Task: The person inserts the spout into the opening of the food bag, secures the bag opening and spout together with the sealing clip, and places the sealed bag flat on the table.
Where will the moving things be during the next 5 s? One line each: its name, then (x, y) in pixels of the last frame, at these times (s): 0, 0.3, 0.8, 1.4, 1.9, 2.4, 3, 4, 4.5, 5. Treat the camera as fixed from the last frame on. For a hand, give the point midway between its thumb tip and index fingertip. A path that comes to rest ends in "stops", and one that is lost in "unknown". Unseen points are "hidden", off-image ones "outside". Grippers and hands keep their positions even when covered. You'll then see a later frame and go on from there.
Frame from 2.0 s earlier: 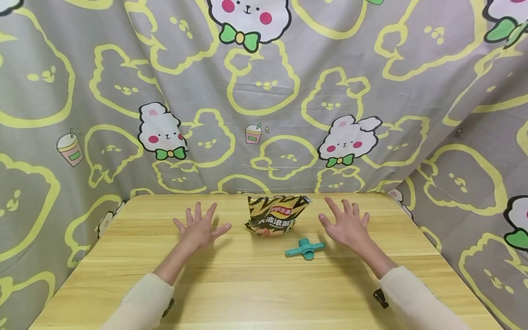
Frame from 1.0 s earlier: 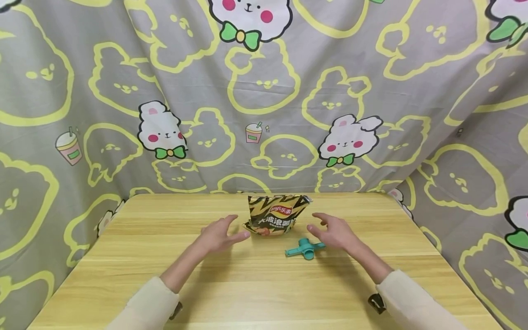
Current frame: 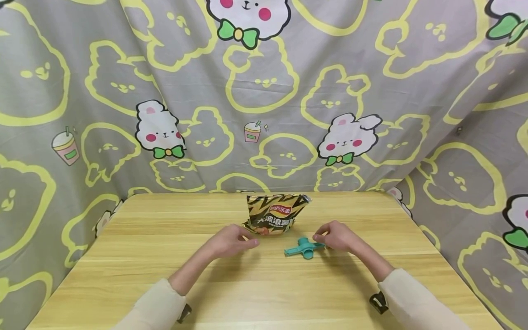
teal plastic spout with cap: (305, 247) (305, 247) (302, 248) (294, 250) (286, 250) (281, 246) stops
teal sealing clip: (304, 248) (304, 249) (299, 249) (292, 250) (283, 250) (278, 246) (279, 245) (281, 245) stops
left hand: (258, 245) (262, 245) (263, 242) (262, 242) (266, 244) (268, 246) (268, 248) (268, 243) (271, 243) (273, 244)
right hand: (316, 240) (315, 243) (314, 247) (307, 247) (298, 246) (293, 246) (294, 247) (291, 245) (285, 240) (284, 242)

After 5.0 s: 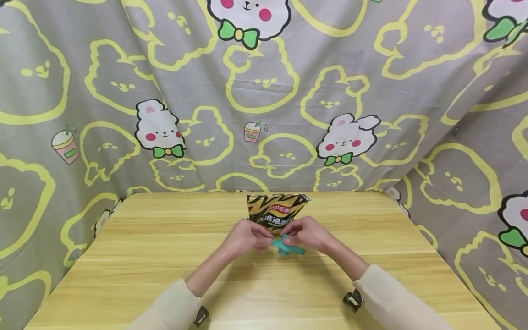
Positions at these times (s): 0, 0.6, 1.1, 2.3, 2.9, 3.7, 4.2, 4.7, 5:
left hand: (273, 243) (273, 244) (272, 245) (271, 247) (269, 251) (270, 257) (269, 257) (269, 255) (271, 247)

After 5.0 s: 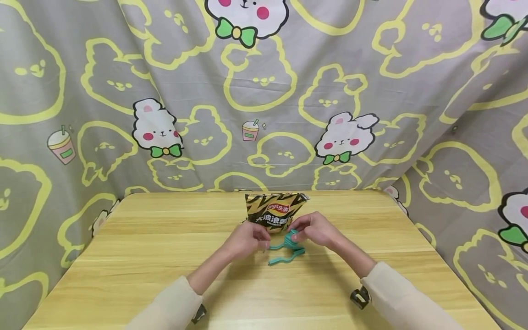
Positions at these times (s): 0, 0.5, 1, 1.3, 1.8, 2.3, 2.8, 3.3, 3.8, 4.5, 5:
teal plastic spout with cap: (291, 239) (292, 239) (292, 240) (292, 239) (293, 239) (293, 238) (295, 234) (303, 221) (315, 205) (313, 193) (308, 194)
left hand: (269, 246) (275, 227) (285, 206) (285, 196) (281, 194) stops
right hand: (291, 236) (292, 236) (291, 236) (292, 236) (293, 236) (293, 235) (295, 231) (304, 218) (314, 202) (314, 191) (311, 193)

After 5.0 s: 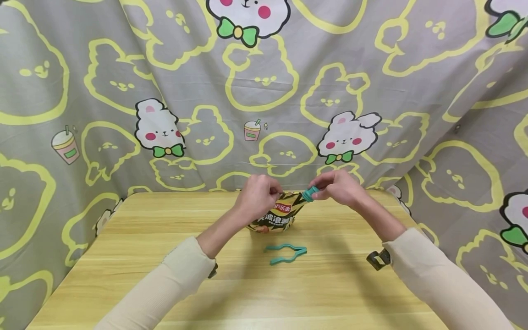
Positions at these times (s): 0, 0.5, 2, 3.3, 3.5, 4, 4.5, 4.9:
right hand: (312, 193) (311, 194) (308, 197) (309, 196) (310, 196) (312, 196) (316, 203) (314, 219)

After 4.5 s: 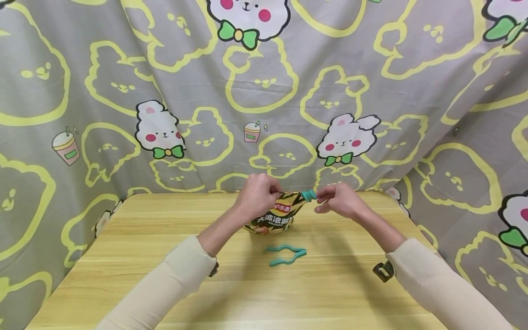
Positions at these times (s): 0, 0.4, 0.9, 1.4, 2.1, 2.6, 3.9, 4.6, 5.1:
teal sealing clip: (287, 254) (287, 254) (287, 254) (287, 254) (287, 254) (288, 255) (311, 226) (321, 212) (318, 206)
right hand: (316, 204) (314, 220) (305, 242) (301, 256) (299, 260) (299, 259) (326, 234) (334, 221) (329, 215)

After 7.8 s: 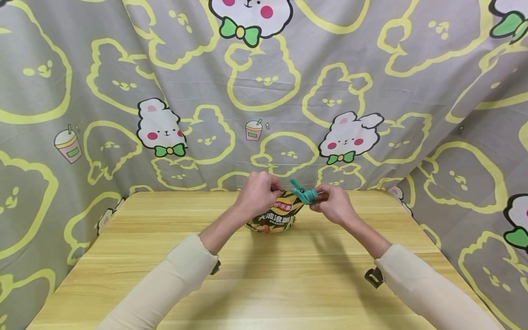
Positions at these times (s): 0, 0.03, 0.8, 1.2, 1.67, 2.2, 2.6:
left hand: (282, 193) (282, 193) (281, 194) (281, 194) (287, 192) (302, 192) (302, 191)

